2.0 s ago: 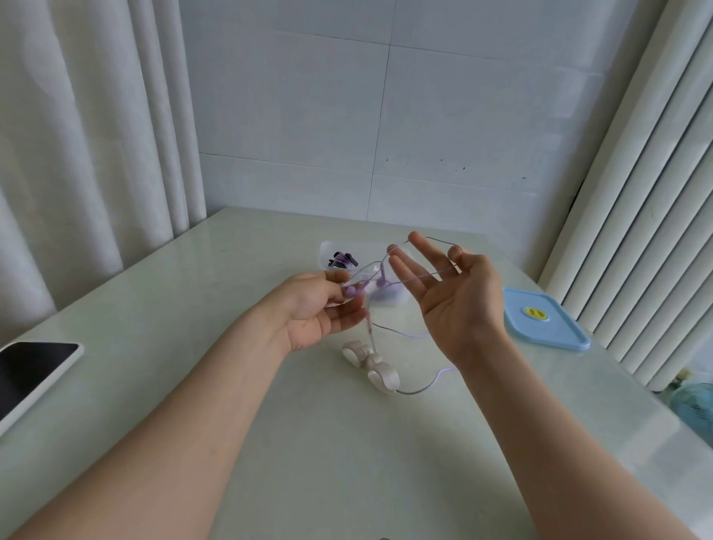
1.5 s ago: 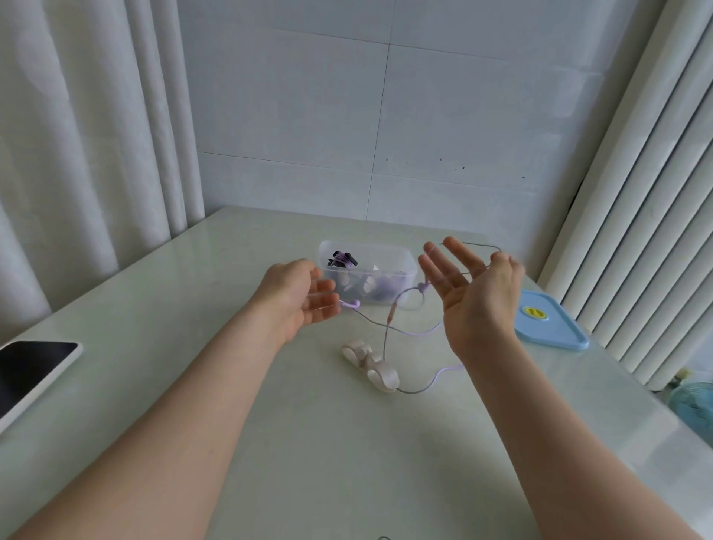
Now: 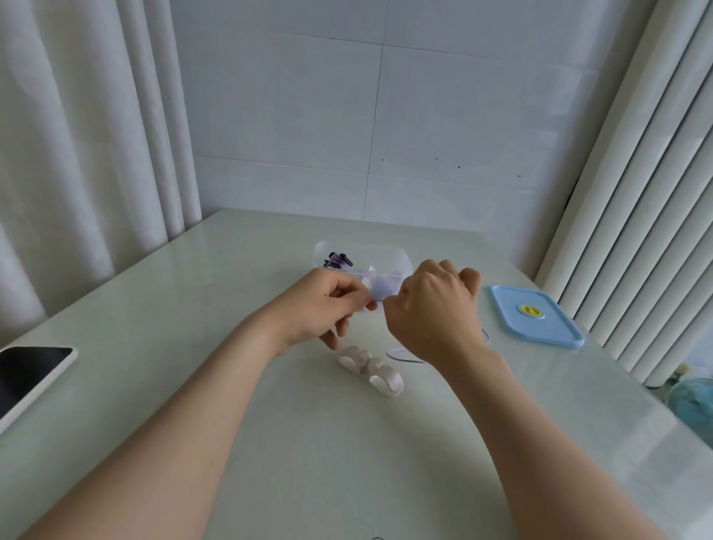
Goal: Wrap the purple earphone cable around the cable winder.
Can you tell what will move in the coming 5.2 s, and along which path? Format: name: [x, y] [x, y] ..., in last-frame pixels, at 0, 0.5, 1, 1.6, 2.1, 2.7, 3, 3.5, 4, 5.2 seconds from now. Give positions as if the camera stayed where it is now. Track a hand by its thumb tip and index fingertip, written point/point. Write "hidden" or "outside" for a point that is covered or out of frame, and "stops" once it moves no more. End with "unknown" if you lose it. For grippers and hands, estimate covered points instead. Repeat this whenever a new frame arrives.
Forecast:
purple wired earphones: [381, 303] [466, 332] [415, 339] [371, 326] [393, 328] [395, 328] [396, 329] [396, 329] [400, 329] [402, 330]
white cable winder: [371, 370] [371, 370] [377, 325] [341, 286] [356, 285] [356, 278] [356, 274] [360, 276] [367, 278] [378, 301]
left hand: [369, 291]/[374, 311] [372, 297]/[373, 301] [374, 334]/[371, 327] [346, 291]/[349, 291] [366, 285]/[359, 287] [351, 281]/[365, 278] [352, 285]/[369, 271] [357, 269]/[372, 270] [360, 268]/[374, 274] [389, 285]/[391, 287]
right hand: [407, 299]/[415, 315] [394, 292]/[366, 284] [406, 294]/[381, 288] [359, 287]/[361, 299] [391, 284]/[375, 285] [380, 271]/[367, 282] [391, 277]/[371, 282] [379, 272]/[376, 280] [382, 274]/[383, 285] [404, 269]/[398, 269]

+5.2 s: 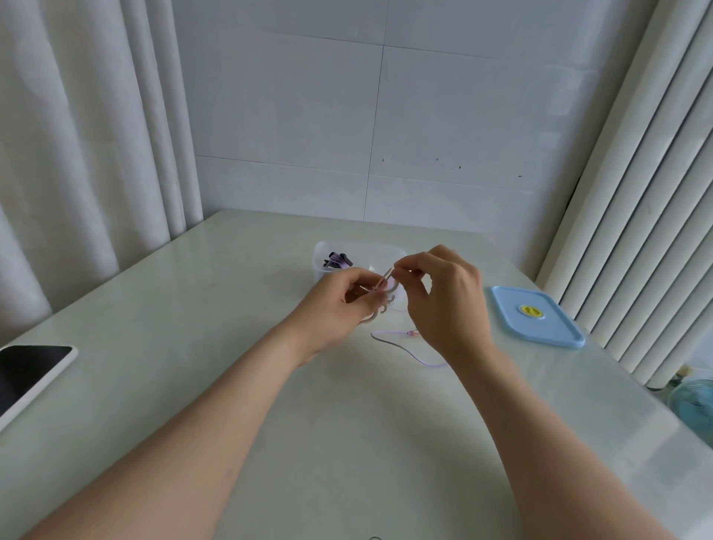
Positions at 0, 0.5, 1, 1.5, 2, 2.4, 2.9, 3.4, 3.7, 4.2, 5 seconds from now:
purple wired earphones: [401, 331] [402, 331] [360, 294] [405, 332] [363, 298] [415, 334] [429, 355] [425, 366] [416, 332] [405, 319] [387, 312]
white cable winder: [377, 301] [384, 302] [349, 267] [376, 303] [357, 269] [365, 293] [378, 283] [357, 277] [362, 292] [383, 293] [373, 301]
left hand: [388, 285]/[390, 287] [374, 311]/[389, 299] [350, 258]/[351, 262] [384, 301]/[384, 289] [358, 261]/[358, 259] [372, 281]/[378, 280] [373, 281]/[380, 272] [355, 264]/[361, 276] [371, 279]/[374, 279] [379, 290]/[386, 280] [375, 284]/[383, 294]
right hand: [403, 269]/[397, 269] [416, 272]/[408, 275] [375, 303]/[359, 318] [421, 255]/[404, 265] [366, 313]/[385, 335] [410, 263]/[401, 276] [403, 300]/[388, 317] [367, 309]/[360, 327] [405, 264]/[394, 282] [419, 272]/[411, 280] [393, 264]/[395, 276]

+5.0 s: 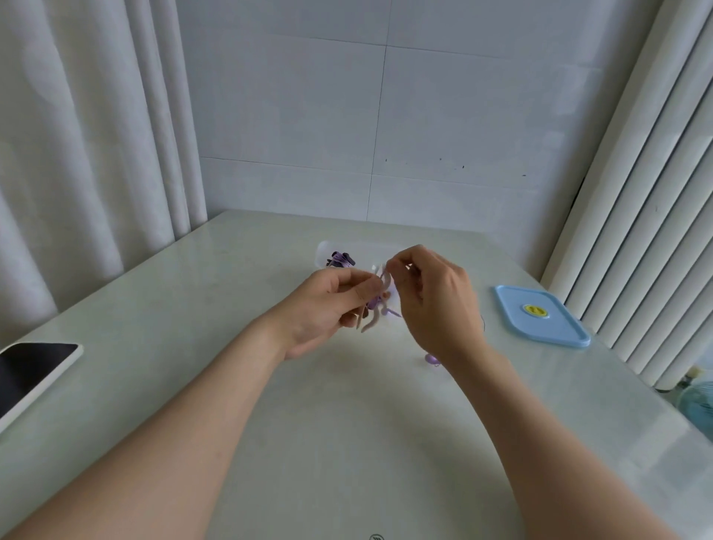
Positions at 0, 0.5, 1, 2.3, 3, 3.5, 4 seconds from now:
purple wired earphones: [389, 311] [392, 314] [350, 280] [400, 322] [390, 317] [398, 325] [387, 321]
white cable winder: [375, 299] [377, 278] [350, 272] [385, 293] [373, 303] [381, 281] [358, 285]
left hand: [378, 282]/[385, 293] [369, 270]/[375, 268] [336, 253]/[349, 273] [382, 286]/[387, 279] [375, 280]/[384, 293] [375, 279]/[381, 272] [362, 271]/[359, 272]
right hand: [395, 262]/[397, 274] [402, 289]/[396, 306] [365, 320]/[355, 336] [412, 284]/[406, 301] [408, 257]/[399, 271] [408, 293]/[398, 310] [384, 285]/[376, 307]

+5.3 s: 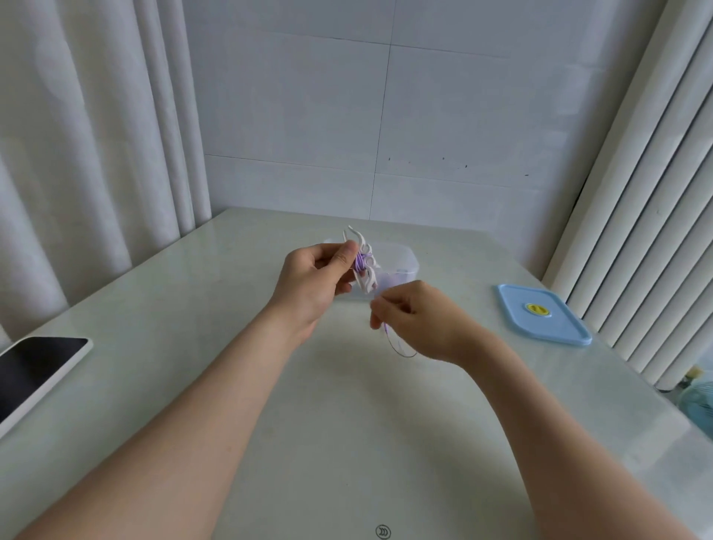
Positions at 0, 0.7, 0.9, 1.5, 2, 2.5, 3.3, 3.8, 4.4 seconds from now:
purple wired earphones: [367, 278] [391, 304] [389, 292] [352, 275] [367, 300] [390, 301] [390, 321] [365, 268] [373, 301]
white cable winder: [362, 259] [388, 301] [389, 280] [352, 268] [364, 299] [393, 307] [390, 325] [369, 265] [369, 299]
left hand: [350, 247]/[360, 259] [387, 285]/[399, 290] [382, 265]/[392, 272] [344, 250]/[352, 273] [370, 278]/[367, 295] [390, 286]/[400, 302] [397, 301]/[398, 318] [355, 243]/[366, 261] [379, 274]/[370, 290]
right hand: [380, 300]/[377, 328] [432, 252]/[422, 272] [422, 280]/[411, 294] [364, 326]/[353, 347] [396, 272]/[385, 290] [421, 264]/[412, 280] [418, 271]/[411, 288] [388, 302]/[387, 330] [396, 271]/[401, 292]

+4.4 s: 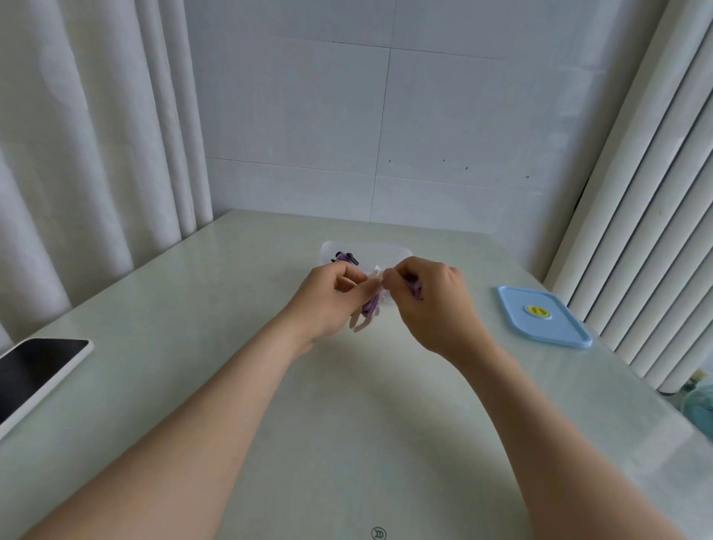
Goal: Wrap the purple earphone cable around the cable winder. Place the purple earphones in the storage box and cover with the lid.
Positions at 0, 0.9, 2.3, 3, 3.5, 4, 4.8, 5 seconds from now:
purple wired earphones: [371, 303] [382, 283] hidden [351, 265] [351, 265] hidden hidden hidden
white cable winder: [367, 301] [385, 282] [364, 267] [375, 269] [375, 269] [375, 269] hidden hidden
blue lid with yellow valve: [543, 316] [543, 316] [543, 316] [543, 316] [501, 305] [469, 250] [369, 266] [370, 267]
clear plastic storage box: [367, 266] [367, 266] [349, 271] [371, 270] [373, 271] [366, 277] [363, 294] [364, 297]
left hand: [376, 276]/[369, 292] [372, 267]/[383, 275] [355, 289]/[358, 267] [351, 285]/[366, 264] [397, 298]/[408, 297] [339, 283]/[347, 286] [316, 257]/[322, 272] [322, 260]/[323, 275]
right hand: [394, 273]/[398, 294] [390, 285]/[372, 303] [384, 253]/[390, 254] [442, 282]/[444, 263] [486, 312]/[492, 306] [489, 282]/[480, 279] [386, 292]/[384, 280] [384, 294]/[383, 278]

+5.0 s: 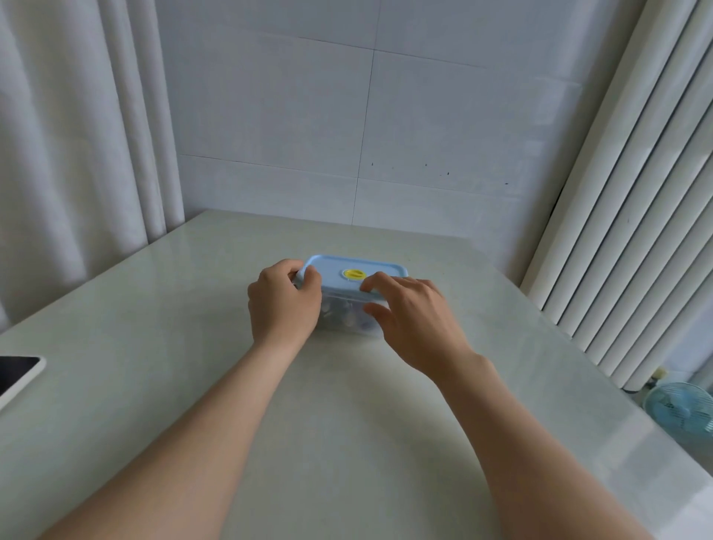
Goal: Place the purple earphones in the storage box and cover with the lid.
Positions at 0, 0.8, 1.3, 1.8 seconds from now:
left hand: [303, 268]/[305, 283] [295, 264]/[303, 279] [312, 273]/[304, 276] [337, 278]/[309, 278]
right hand: [367, 303]/[367, 287] [374, 284]/[381, 273] [375, 308]/[389, 300] [356, 318]/[364, 280]

